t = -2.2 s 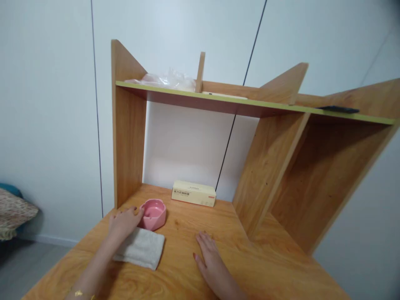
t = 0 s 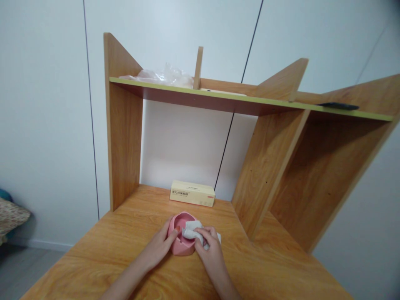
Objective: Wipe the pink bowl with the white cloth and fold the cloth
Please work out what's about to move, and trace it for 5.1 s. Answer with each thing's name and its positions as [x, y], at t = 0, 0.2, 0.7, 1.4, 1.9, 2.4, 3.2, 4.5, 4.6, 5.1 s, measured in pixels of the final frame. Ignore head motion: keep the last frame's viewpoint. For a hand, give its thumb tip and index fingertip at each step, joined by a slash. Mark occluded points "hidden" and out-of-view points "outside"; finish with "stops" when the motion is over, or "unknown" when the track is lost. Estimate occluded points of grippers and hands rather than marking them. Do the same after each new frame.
pink bowl: [182, 232] [182, 231] [184, 236] [191, 240] [191, 244] [189, 242] [190, 232] [196, 226] [192, 229] [187, 238]
white cloth: [196, 232] [195, 233] [200, 242] [206, 239] [205, 235] [204, 237] [205, 244] [204, 248] [202, 249] [204, 238]
left hand: [178, 228]/[178, 215] [179, 230]/[177, 213] [184, 244]/[185, 215] [187, 252]/[192, 219] [188, 255]/[192, 222] [187, 257]/[194, 223] [188, 251]/[184, 214] [192, 259]/[178, 212] [192, 254]/[181, 214] [184, 247]/[183, 221]
right hand: [198, 241]/[192, 234] [197, 239]/[192, 237] [197, 239]/[204, 222] [201, 230]/[211, 218] [203, 232]/[209, 211] [199, 238]/[207, 218] [201, 230]/[215, 216] [204, 231]/[215, 216] [203, 231]/[213, 216] [205, 235]/[214, 215]

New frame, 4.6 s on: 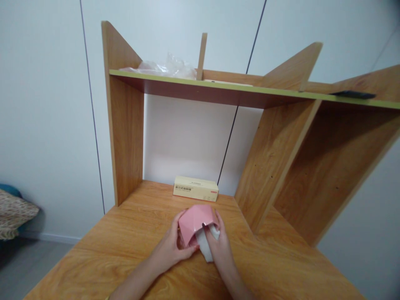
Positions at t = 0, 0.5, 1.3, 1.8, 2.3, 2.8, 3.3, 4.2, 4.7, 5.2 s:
pink bowl: [196, 223] [192, 232] [194, 224] [194, 234] [195, 224] [195, 234] [198, 222] [191, 232] [193, 220] [190, 223]
white cloth: [206, 242] [208, 232] [203, 238] [207, 239] [204, 239] [212, 231] [207, 239] [205, 237] stops
left hand: [197, 248]/[185, 209] [189, 241]/[187, 216] [198, 241]/[190, 221] [193, 251]/[191, 220] [197, 246]/[190, 217] [194, 253]/[191, 216] [197, 245]/[186, 211] [190, 240]/[187, 215] [197, 239]/[186, 213] [189, 236]/[184, 214]
right hand: [207, 225]/[216, 211] [209, 229]/[218, 209] [210, 227]/[217, 212] [210, 233]/[217, 210] [212, 226]/[221, 210] [210, 230]/[219, 206] [211, 225]/[221, 211] unknown

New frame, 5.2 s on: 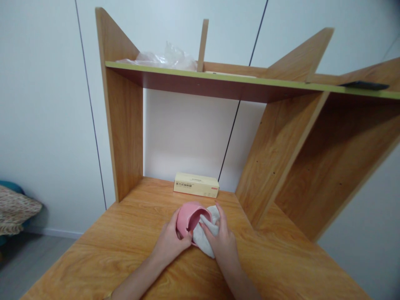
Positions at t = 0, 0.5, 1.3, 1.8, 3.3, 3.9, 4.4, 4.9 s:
pink bowl: [191, 219] [193, 227] [196, 217] [194, 226] [198, 219] [192, 225] [191, 225] [186, 211]
white cloth: [204, 234] [207, 233] [205, 234] [207, 235] [209, 235] [207, 234] [210, 229] [212, 229]
left hand: [189, 232]/[185, 210] [192, 242]/[192, 211] [196, 239]/[190, 216] [193, 242]/[192, 216] [197, 236]/[186, 207] [195, 238]/[189, 213] [188, 225]/[185, 217] [175, 210]/[177, 221]
right hand: [206, 223]/[216, 206] [207, 224]/[219, 206] [211, 222]/[220, 207] [211, 225]/[219, 206] [214, 222]/[223, 208] [211, 222]/[226, 206] [216, 218]/[224, 205] [216, 221]/[214, 223]

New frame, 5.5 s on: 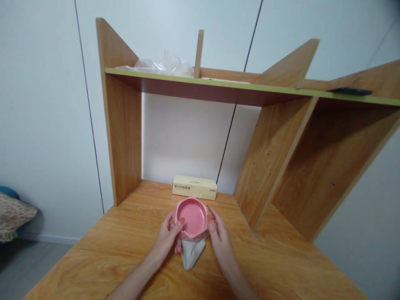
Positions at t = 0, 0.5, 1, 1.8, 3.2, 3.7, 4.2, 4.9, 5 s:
pink bowl: [191, 218] [220, 210] [234, 221] stops
white cloth: [193, 251] [198, 256] [198, 256] [198, 256] [203, 255] [209, 256] [195, 248] [170, 244] [173, 243]
left hand: [183, 220]/[183, 216] [188, 224]/[187, 216] [190, 235]/[193, 234] [184, 231]/[188, 232] [166, 231]/[166, 219] [191, 246]/[200, 246] [164, 219]/[168, 220] [154, 210]/[157, 216] [157, 212]/[159, 218]
right hand: [209, 219]/[206, 209] [231, 211]/[230, 207] [244, 221]/[240, 222] unknown

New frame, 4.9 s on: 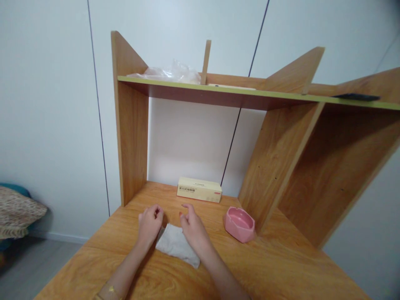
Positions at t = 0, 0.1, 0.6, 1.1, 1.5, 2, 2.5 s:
white cloth: [177, 245] [180, 244] [181, 246] [212, 251] [240, 256] stops
left hand: [160, 211]/[163, 217] [163, 213]/[165, 219] [168, 221]/[170, 225] [169, 222]/[173, 221] [170, 222]/[173, 224] [171, 222]/[174, 226] [181, 233]/[190, 231]
right hand: [181, 218]/[180, 209] [193, 224]/[191, 220] [198, 246]/[199, 230] unknown

